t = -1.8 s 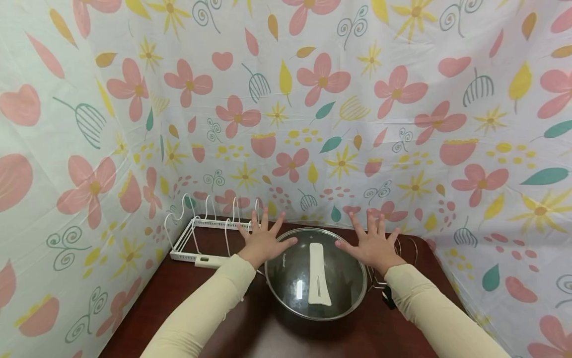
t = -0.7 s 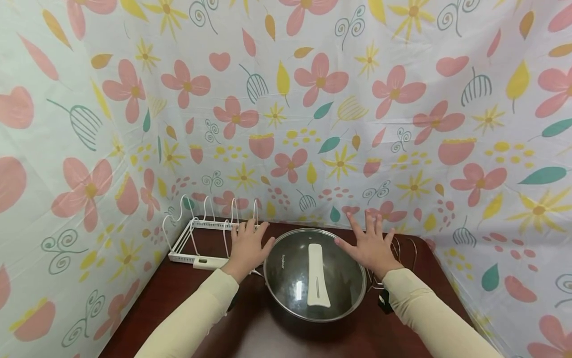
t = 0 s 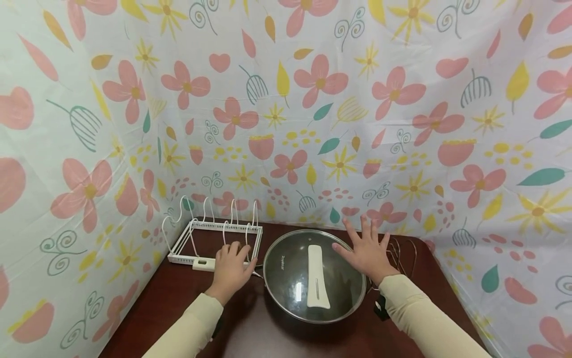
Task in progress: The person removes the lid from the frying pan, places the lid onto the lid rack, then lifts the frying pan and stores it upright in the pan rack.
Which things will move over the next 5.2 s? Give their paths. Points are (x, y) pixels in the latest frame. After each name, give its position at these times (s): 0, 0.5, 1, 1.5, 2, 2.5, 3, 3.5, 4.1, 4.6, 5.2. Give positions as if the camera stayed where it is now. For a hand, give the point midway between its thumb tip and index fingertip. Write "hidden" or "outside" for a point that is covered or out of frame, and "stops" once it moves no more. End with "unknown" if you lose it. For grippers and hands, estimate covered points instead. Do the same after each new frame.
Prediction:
left hand: (262, 253) (258, 260) (258, 270) stops

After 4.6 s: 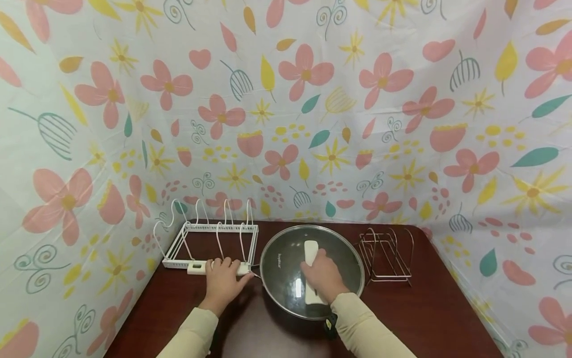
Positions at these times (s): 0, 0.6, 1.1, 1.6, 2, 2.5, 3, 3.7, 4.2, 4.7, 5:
glass lid with white handle: (312, 271) (312, 271) (312, 271) (312, 272) (314, 269) (318, 263) (330, 251) (361, 235) (393, 226) (428, 218) (445, 215)
right hand: (321, 260) (321, 256) (319, 255) (319, 255) (321, 251) (326, 244) (336, 234) (367, 216) (394, 208) (426, 202) (440, 200)

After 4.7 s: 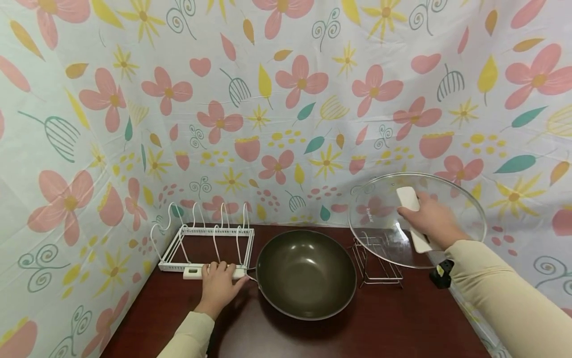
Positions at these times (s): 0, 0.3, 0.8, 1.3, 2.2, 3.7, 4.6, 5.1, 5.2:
glass lid with white handle: (416, 220) (433, 217) (449, 211) (459, 208) (452, 218) (434, 231) (428, 233) stops
right hand: (414, 205) (428, 203) (439, 194) (443, 198) (435, 208) (421, 225) (414, 227) stops

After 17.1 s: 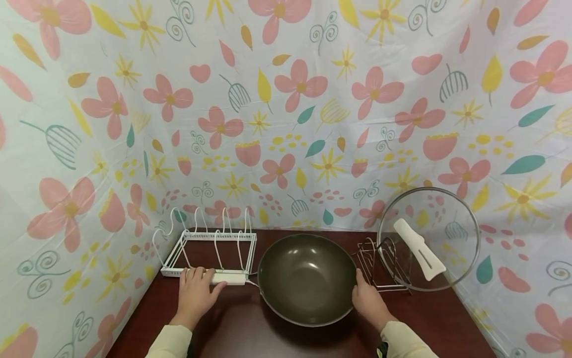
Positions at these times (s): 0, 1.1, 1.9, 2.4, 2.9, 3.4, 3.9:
dark frying pan with white handle: (307, 280) (305, 263) (304, 260) (305, 260) (305, 259) (304, 255) (304, 251)
right hand: (366, 278) (360, 258) (358, 251) (360, 257) (356, 267) (353, 260) (354, 256)

